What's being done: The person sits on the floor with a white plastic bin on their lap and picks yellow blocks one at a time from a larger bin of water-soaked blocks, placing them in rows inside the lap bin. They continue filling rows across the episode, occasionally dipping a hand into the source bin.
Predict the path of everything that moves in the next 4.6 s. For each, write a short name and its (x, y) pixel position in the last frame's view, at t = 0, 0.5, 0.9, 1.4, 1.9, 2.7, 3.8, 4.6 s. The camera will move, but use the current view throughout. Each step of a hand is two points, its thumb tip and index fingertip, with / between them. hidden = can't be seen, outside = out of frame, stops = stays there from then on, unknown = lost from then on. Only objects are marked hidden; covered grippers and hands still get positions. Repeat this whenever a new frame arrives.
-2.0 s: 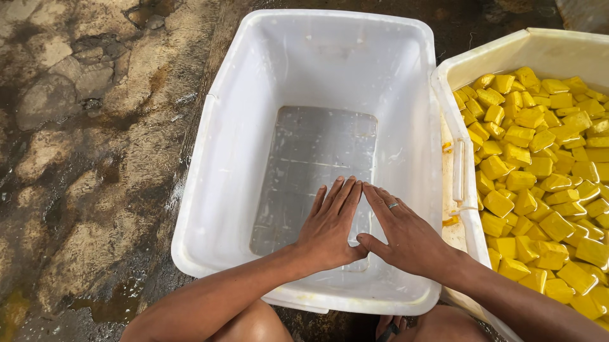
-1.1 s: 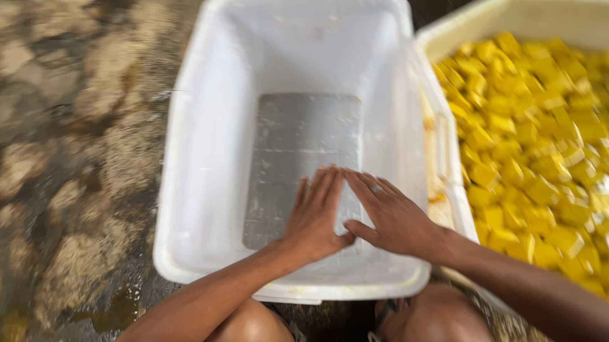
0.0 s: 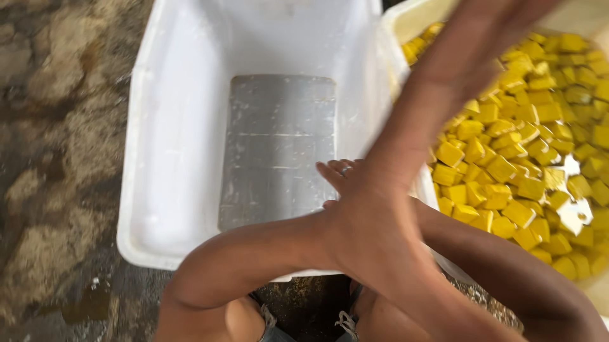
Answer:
left hand: (468, 293)/(428, 98) (531, 318)/(475, 125) (537, 306)/(480, 133) (530, 286)/(487, 135) (541, 257)/(500, 129) (309, 188)/(308, 163) (429, 178)/(450, 145) (450, 178)/(449, 172)
right hand: (334, 205)/(330, 170) (335, 208)/(327, 165) (340, 210)/(331, 166) (343, 210)/(332, 162) (345, 208)/(338, 160) (483, 153)/(491, 134) (426, 188)/(439, 158) (441, 188)/(441, 159)

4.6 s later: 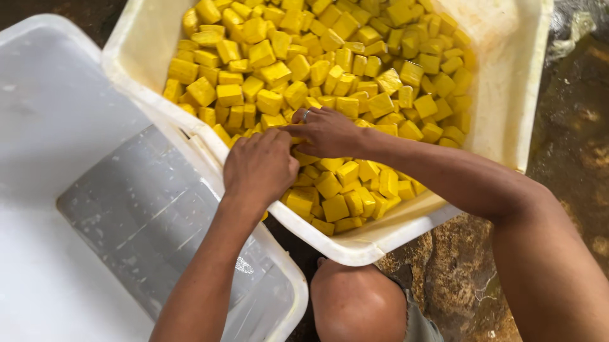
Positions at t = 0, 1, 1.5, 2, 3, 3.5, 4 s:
bunch of yellow blocks: hidden (244, 30) (247, 55) (265, 57) (267, 56) (224, 53) (215, 84)
left hand: (287, 154)/(283, 148) (290, 147)/(285, 141) (289, 146)/(285, 139) (286, 144)/(285, 138) (280, 141)/(280, 137) (176, 179)/(182, 168) (144, 298)/(145, 288)
right hand: (301, 153)/(281, 130) (249, 47)/(234, 16) (260, 71)/(238, 38) (261, 72)/(270, 36) (266, 77)/(270, 32) (226, 82)/(219, 33) (225, 107)/(207, 67)

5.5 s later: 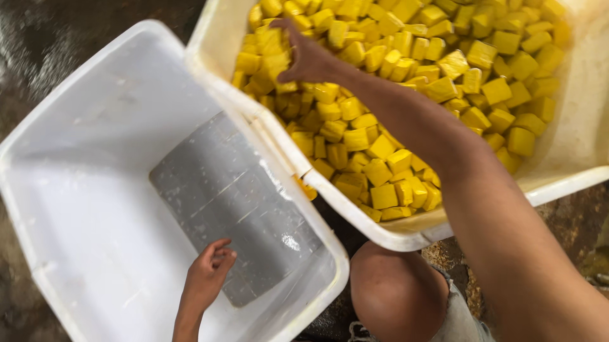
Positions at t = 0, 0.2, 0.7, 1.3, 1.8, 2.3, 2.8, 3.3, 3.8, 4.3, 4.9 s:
bunch of yellow blocks: (276, 55) (284, 43) (213, 227) (304, 249) (315, 251) (321, 249) (316, 255) (307, 255) (287, 255) stops
left hand: (234, 254)/(228, 242) (236, 251)/(228, 237) (235, 272)/(227, 255) outside (241, 279)/(233, 265) (240, 284)/(226, 274) (235, 285)/(227, 266) (219, 287)/(213, 265) (212, 292)/(204, 265) (207, 286)/(200, 273) (266, 275)/(254, 243)
right hand: (276, 80)/(267, 24) (279, 61)/(293, 9) (222, 242)/(203, 213) (316, 248)/(286, 254) (324, 252)/(313, 259) (336, 245)/(314, 262) (313, 269)/(312, 254) (274, 284)/(264, 289) (392, 106)/(390, 88) (385, 95)/(387, 73) (362, 108)/(357, 78)

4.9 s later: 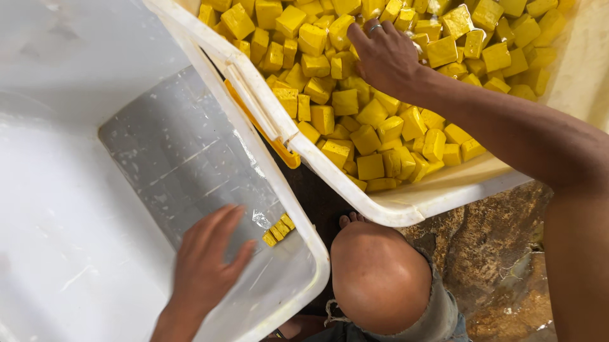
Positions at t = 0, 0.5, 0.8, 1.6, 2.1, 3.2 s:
white plastic bin: (152, 171) (152, 171) (155, 178) (172, 167) stops
bunch of yellow blocks: (382, 32) (375, 29) (349, 47) (347, 23) (354, 29) (332, 51)
left hand: (250, 246)/(237, 211) (305, 253)/(306, 207) (312, 237)/(322, 221) (300, 249)/(307, 217) (267, 251)/(265, 219) (262, 250)/(257, 222)
right hand: (359, 66)/(358, 28) (370, 51)/(381, 18) (344, 59)/(363, 34) (338, 36)/(370, 14) (343, 53)/(362, 16) (328, 81)/(337, 30)

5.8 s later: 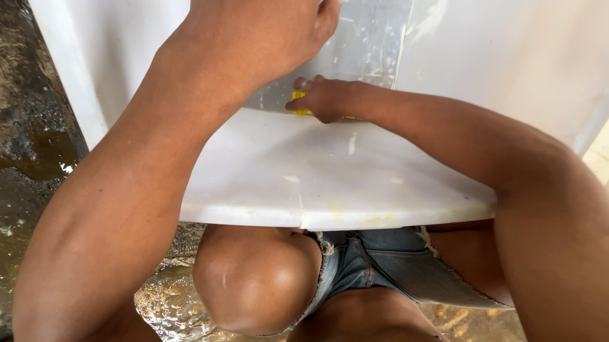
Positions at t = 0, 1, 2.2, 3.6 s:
bunch of yellow blocks: (301, 103) (302, 103) (314, 103) (314, 103)
left hand: (322, 4)/(305, 9) (298, 30)/outside (261, 48)/(254, 15) (283, 66)/(278, 35)
right hand: (319, 112)/(286, 111) (290, 97)/(259, 84) outside outside

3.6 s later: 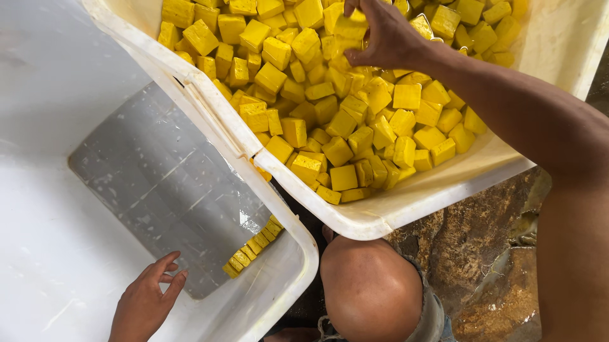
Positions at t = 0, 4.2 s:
bunch of yellow blocks: (350, 33) (210, 292)
left hand: (185, 274)/(176, 256) (139, 283)/(118, 253)
right hand: (349, 53)/(353, 12) (350, 50)/(350, 42)

